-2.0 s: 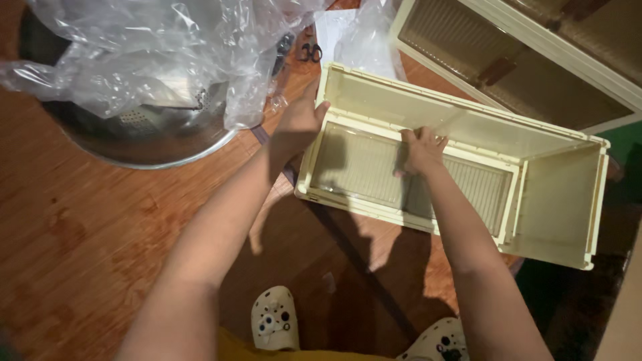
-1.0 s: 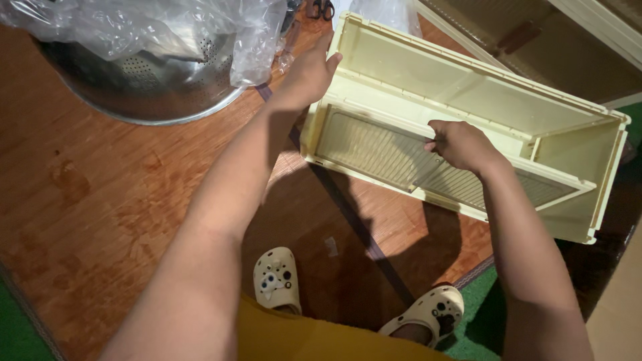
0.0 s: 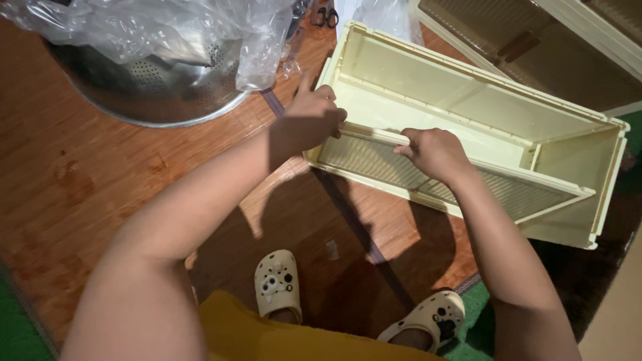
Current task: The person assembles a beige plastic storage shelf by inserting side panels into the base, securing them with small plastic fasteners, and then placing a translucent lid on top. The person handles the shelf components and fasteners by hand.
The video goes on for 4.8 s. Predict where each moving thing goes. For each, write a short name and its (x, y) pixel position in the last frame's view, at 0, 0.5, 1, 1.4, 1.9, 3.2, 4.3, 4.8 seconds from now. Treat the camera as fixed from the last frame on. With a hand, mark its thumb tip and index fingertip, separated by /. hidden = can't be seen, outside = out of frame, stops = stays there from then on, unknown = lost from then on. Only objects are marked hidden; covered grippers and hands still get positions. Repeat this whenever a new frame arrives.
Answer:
beige plastic storage shelf box: (463, 135) (467, 135) (461, 137) (469, 131) (459, 135) (463, 147) (442, 135) (444, 113)
translucent ribbed door panel with beige frame: (436, 178) (440, 178) (444, 192) (455, 188) (446, 190) (454, 202) (431, 187) (426, 155)
left hand: (339, 129)/(337, 125) (340, 139)/(339, 129) (341, 144)/(332, 144) (347, 149)/(342, 144) (341, 148)/(343, 145) (338, 147)/(354, 139) (397, 192)/(394, 179) (418, 198)/(419, 162)
right hand: (391, 152)/(410, 151) (391, 155)/(406, 151) (391, 172)/(405, 164) (463, 192)/(452, 178) (489, 206)/(478, 200) (509, 227)/(504, 219) (508, 214)/(497, 206) (481, 196)/(479, 187)

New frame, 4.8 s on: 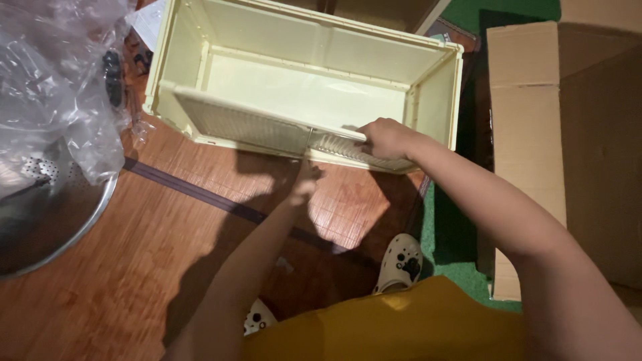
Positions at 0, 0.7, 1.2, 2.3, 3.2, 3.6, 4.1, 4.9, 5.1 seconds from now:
beige plastic storage shelf box: (306, 88) (306, 87) (307, 83) (305, 95) (308, 98) (275, 97) (288, 103) (293, 106) (293, 107)
translucent ribbed door panel with beige frame: (306, 138) (302, 150) (302, 146) (303, 150) (297, 161) (270, 157) (283, 164) stops
left hand: (327, 176)/(311, 143) (292, 153)/(279, 147) (282, 136)/(284, 134) (247, 127)/(247, 127) (209, 154)/(223, 110) (115, 127)/(115, 96) (137, 132)/(147, 101) (151, 140)/(153, 110) (152, 128)/(158, 122)
right hand: (363, 151)/(359, 143) (366, 161)/(356, 152) (373, 157)/(356, 151) (351, 150)/(330, 142) (320, 169)/(315, 143) (219, 157)/(218, 122) (167, 137)/(172, 129) (178, 144)/(158, 121) (179, 144)/(165, 129)

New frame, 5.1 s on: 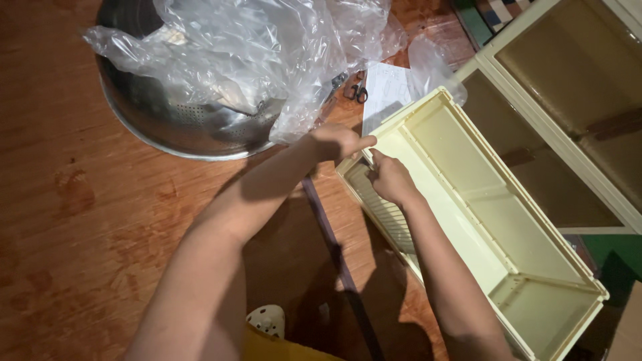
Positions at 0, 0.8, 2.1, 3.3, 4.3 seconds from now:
left hand: (362, 149)/(365, 147) (353, 145)/(367, 142) (357, 150)/(379, 143) (354, 145)/(380, 136) (354, 158)/(373, 137)

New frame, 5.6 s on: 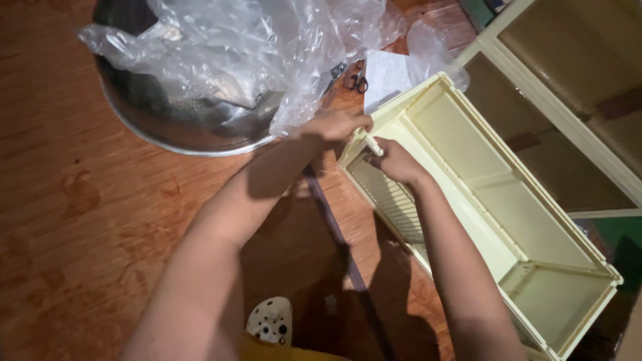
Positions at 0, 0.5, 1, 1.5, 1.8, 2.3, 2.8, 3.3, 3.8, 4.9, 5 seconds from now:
beige plastic storage shelf box: (476, 216) (473, 210) (473, 213) (475, 209) (476, 206) (479, 205) (479, 209) (480, 224) (488, 250) (479, 230) (470, 216)
translucent ribbed door panel with beige frame: (433, 246) (431, 242) (427, 245) (423, 238) (422, 237) (423, 237) (416, 243) (403, 275) (418, 299) (428, 256) (428, 256)
left hand: (352, 135)/(366, 127) (353, 140)/(376, 128) (352, 140)/(355, 135) (351, 147)/(356, 128) (349, 150)/(354, 129) (345, 153)/(348, 140) (345, 151)/(345, 146) (349, 138)/(357, 152) (365, 175)/(371, 168) (368, 157)/(362, 155) (375, 154)/(367, 139)
right hand: (370, 162)/(363, 147) (366, 162)/(361, 148) (366, 161)/(362, 148) (370, 167)/(358, 145) (371, 167)/(359, 160) (373, 167)/(361, 163) (365, 177)/(353, 153) (345, 191)/(346, 165) (345, 206)/(363, 180) (434, 205)/(450, 187) (518, 242)/(537, 234)

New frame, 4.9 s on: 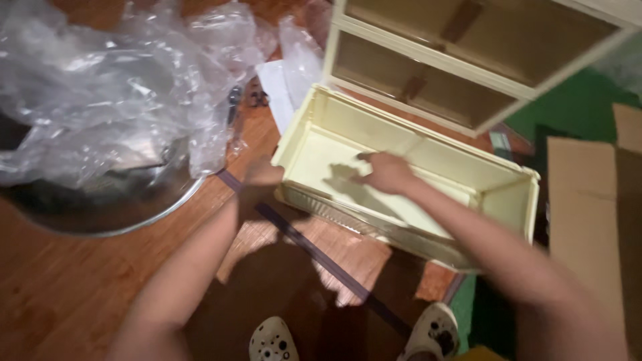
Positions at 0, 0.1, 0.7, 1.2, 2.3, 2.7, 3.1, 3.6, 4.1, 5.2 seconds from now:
beige plastic storage shelf box: (401, 178) (389, 171) (377, 179) (389, 165) (392, 172) (400, 174) (397, 173) (395, 172) (392, 171) (400, 173)
translucent ribbed door panel with beige frame: (371, 226) (371, 226) (375, 233) (373, 212) (372, 214) (371, 211) (374, 209) (366, 207) stops
left hand: (280, 167)/(276, 167) (283, 163)/(271, 152) (456, 261)/(462, 224) (496, 265)/(499, 244) (504, 259)/(504, 252) (490, 247)/(496, 243) (490, 253)/(488, 251) (496, 261)/(488, 251) (500, 256)/(494, 249) (484, 253)/(478, 245)
right hand: (350, 180)/(357, 157) (429, 173)/(441, 158) (510, 244)/(510, 252) (503, 219)/(501, 228) (504, 220)/(498, 224) (509, 227)/(507, 212) (494, 264)/(530, 222) (497, 261)/(537, 223) (495, 262)/(528, 222) (488, 259)/(501, 233)

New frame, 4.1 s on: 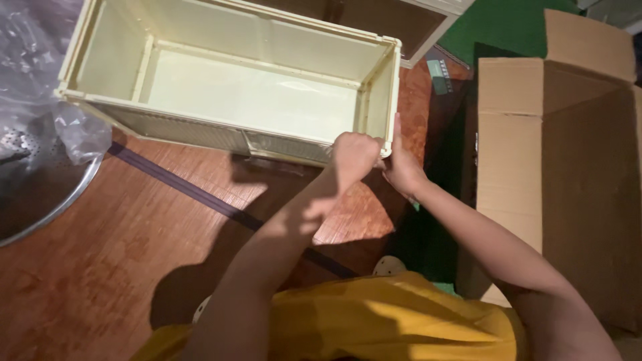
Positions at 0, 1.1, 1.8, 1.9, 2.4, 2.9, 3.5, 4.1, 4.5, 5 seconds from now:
beige plastic storage shelf box: (239, 82) (238, 80) (240, 84) (245, 85) (245, 76) (239, 73) (232, 70) (231, 67) (232, 68) (224, 65)
translucent ribbed door panel with beige frame: (241, 136) (238, 137) (239, 129) (242, 130) (242, 129) (244, 125) (240, 123) (243, 121) (241, 122) (236, 115)
left hand: (378, 158)/(372, 152) (359, 157)/(356, 150) (295, 127)/(303, 121) (270, 122)/(275, 114) (189, 110)/(196, 105) (180, 104)/(184, 98) (190, 117)/(181, 99) (190, 108)/(182, 92) (196, 112)/(181, 81) (190, 105)/(179, 79)
right hand: (379, 166)/(403, 115) (370, 164)/(370, 132) (352, 158)/(363, 133) (349, 153)/(355, 131) (314, 139)/(318, 126) (302, 124)/(306, 117) (263, 115)/(269, 109) (263, 117)/(269, 110) (253, 113)/(267, 114) (257, 128)/(228, 101)

